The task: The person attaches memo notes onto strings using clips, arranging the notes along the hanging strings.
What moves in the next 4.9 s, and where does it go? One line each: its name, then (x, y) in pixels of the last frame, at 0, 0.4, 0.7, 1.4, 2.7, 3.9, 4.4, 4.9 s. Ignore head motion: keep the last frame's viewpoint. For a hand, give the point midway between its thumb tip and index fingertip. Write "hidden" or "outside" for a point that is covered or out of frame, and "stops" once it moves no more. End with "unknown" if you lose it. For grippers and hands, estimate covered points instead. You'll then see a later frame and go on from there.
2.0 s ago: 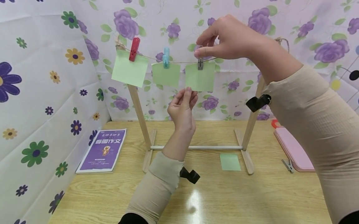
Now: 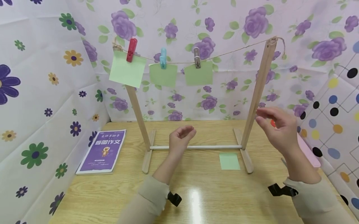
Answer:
light green memo note: (229, 162) (229, 162) (229, 162) (229, 162) (221, 172) (211, 149) (210, 139) (219, 126)
gray clothespin: (285, 163) hidden hidden hidden (282, 165) (276, 153) (275, 140) (277, 116)
left hand: (192, 128) (199, 143) (204, 150) (216, 156) (215, 170) (206, 152) (204, 142) (207, 129)
right hand: (254, 114) (256, 134) (262, 143) (269, 160) (269, 164) (267, 151) (266, 140) (271, 119)

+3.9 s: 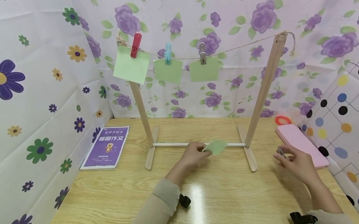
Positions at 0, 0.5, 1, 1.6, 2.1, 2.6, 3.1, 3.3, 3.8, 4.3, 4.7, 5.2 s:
light green memo note: (215, 147) (215, 136) (223, 124) (230, 108) (240, 94) (242, 84) (243, 76) (241, 74) (240, 71) (241, 70) stops
gray clothespin: (282, 152) (281, 139) (285, 115) (281, 85) (271, 58) (263, 34) (254, 36) (254, 41) (252, 45) (251, 45) stops
left hand: (209, 150) (207, 140) (211, 127) (220, 115) (229, 104) (230, 95) (230, 89) (230, 87) (229, 84) stops
right hand: (271, 150) (271, 139) (277, 117) (279, 85) (268, 53) (265, 23) (250, 26) (250, 30) (249, 35) (248, 36) (247, 41) (246, 43)

